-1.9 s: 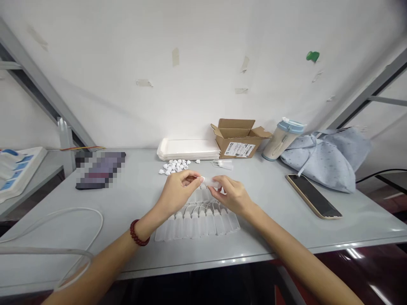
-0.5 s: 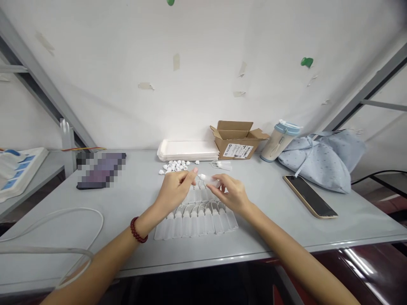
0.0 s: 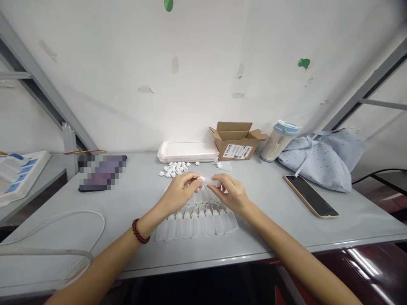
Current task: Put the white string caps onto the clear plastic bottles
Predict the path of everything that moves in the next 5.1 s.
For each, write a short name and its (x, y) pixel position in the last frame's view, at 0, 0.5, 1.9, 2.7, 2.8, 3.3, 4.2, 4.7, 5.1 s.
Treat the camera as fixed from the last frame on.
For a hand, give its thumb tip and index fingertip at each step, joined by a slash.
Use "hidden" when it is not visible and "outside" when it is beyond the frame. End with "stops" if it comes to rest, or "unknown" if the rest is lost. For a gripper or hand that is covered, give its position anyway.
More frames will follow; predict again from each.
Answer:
clear plastic bottle: (212, 181) (213, 181) (215, 185) (215, 185) (215, 185) (212, 188) (216, 186) (217, 190) (217, 178)
white string cap: (202, 179) (203, 179) (206, 184) (206, 183) (206, 182) (204, 186) (206, 183) (210, 189) (208, 176)
left hand: (205, 179)/(204, 186) (206, 180)/(205, 187) (209, 186)/(209, 187) (208, 185)/(208, 183) (208, 185)/(208, 183) (208, 183)/(202, 197) (208, 182)/(205, 194) (211, 193)/(209, 198) (192, 175)/(195, 174)
right hand: (210, 186)/(211, 182) (214, 183)/(210, 178) (213, 190)/(212, 186) (213, 189)/(212, 186) (212, 189)/(211, 187) (211, 193)/(211, 190) (209, 188)/(218, 196) (217, 182)/(224, 198) (215, 174)/(218, 185)

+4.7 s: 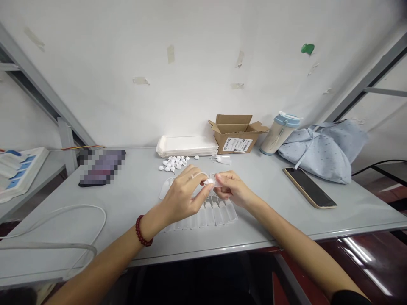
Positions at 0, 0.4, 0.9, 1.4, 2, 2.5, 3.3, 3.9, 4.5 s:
clear plastic bottle: (216, 182) (215, 171) (225, 165) (227, 164) stops
white string cap: (209, 181) (207, 169) (216, 164) (219, 163) (222, 160) stops
clear plastic bottle: hidden (221, 184) (221, 184) (221, 184) (221, 184) (222, 183) (221, 177) (209, 176) (210, 176)
white string cap: hidden hidden hidden (174, 166) (174, 166) (177, 159) (189, 168) (199, 170) (200, 173)
left hand: (210, 185)/(208, 190) (191, 168)/(194, 168) (167, 170)/(173, 164) (171, 170)/(178, 169) (173, 170)/(179, 169) (181, 161)/(179, 158) (192, 167)/(191, 168) (203, 170)/(202, 171) (205, 174)/(203, 174)
right hand: (216, 175)/(224, 190) (214, 167)/(217, 178) (222, 166)/(219, 162) (226, 166)/(220, 164) (231, 164)/(225, 163) (225, 182)/(229, 185) (224, 174)/(231, 177) (207, 179)/(213, 179) (207, 180)/(211, 179)

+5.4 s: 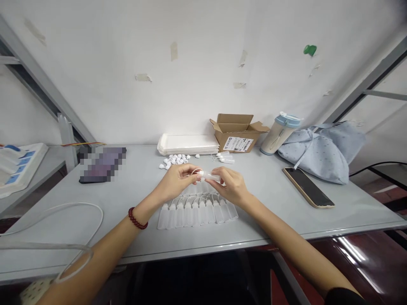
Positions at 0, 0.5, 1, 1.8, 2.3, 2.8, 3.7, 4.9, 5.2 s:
left hand: (204, 175)/(204, 176) (203, 177)/(203, 176) (203, 177)/(200, 182) (206, 176)/(199, 187) (205, 173)/(197, 188) (206, 179)/(205, 178) (202, 179)/(196, 190) (204, 180)/(204, 182) (204, 176)/(203, 185)

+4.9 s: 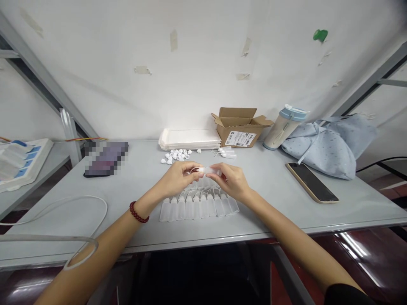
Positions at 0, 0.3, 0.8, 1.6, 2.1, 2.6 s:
left hand: (205, 173)/(205, 175) (205, 169)/(204, 178) (207, 172)/(206, 175) (206, 174)/(206, 178) (207, 169)/(202, 180) (208, 171)/(201, 184)
right hand: (208, 176)/(211, 170) (208, 176)/(211, 170) (213, 172)/(211, 168) (215, 168)/(210, 172) (210, 175)/(209, 168) (212, 171)/(208, 175)

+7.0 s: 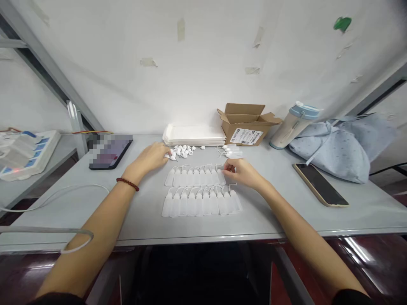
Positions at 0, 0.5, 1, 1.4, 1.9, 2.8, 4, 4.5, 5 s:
clear plastic bottle: (221, 176) (222, 177) (223, 173) (216, 166) (215, 169) (219, 171) (223, 173) stops
white string cap: (169, 156) (168, 154) (201, 161) (204, 162) (208, 163) (212, 168) (214, 173) stops
left hand: (167, 158)/(171, 158) (167, 156)/(168, 155) (205, 162)/(201, 164) (207, 160)/(204, 160) (211, 161)/(208, 159) (214, 167)/(209, 163) (218, 169)/(211, 182) (217, 176)/(217, 173) (220, 175)/(217, 179)
right hand: (226, 171)/(227, 173) (224, 175)/(232, 177) (224, 169)/(231, 173) (215, 168)/(221, 172) (214, 173)/(222, 180) (217, 168)/(220, 180) (220, 171)/(223, 182) (220, 171)/(226, 182) (220, 171)/(227, 182)

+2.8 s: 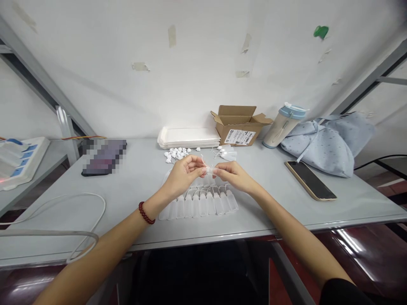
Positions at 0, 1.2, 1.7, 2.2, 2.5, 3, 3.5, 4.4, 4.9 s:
left hand: (209, 169)/(204, 165) (213, 170)/(207, 183) (212, 177)/(212, 175) (215, 176)/(212, 180) (212, 179)/(213, 177) (215, 176)/(211, 182) (214, 176)/(210, 178) (212, 175)/(210, 179) (211, 166)/(209, 178)
right hand: (212, 170)/(215, 181) (215, 172)/(218, 183) (215, 172)/(221, 183) (215, 172)/(222, 182) (214, 171)/(221, 183) (215, 172)/(224, 183) (215, 167)/(219, 177) (217, 164)/(216, 172) (213, 169)/(210, 162)

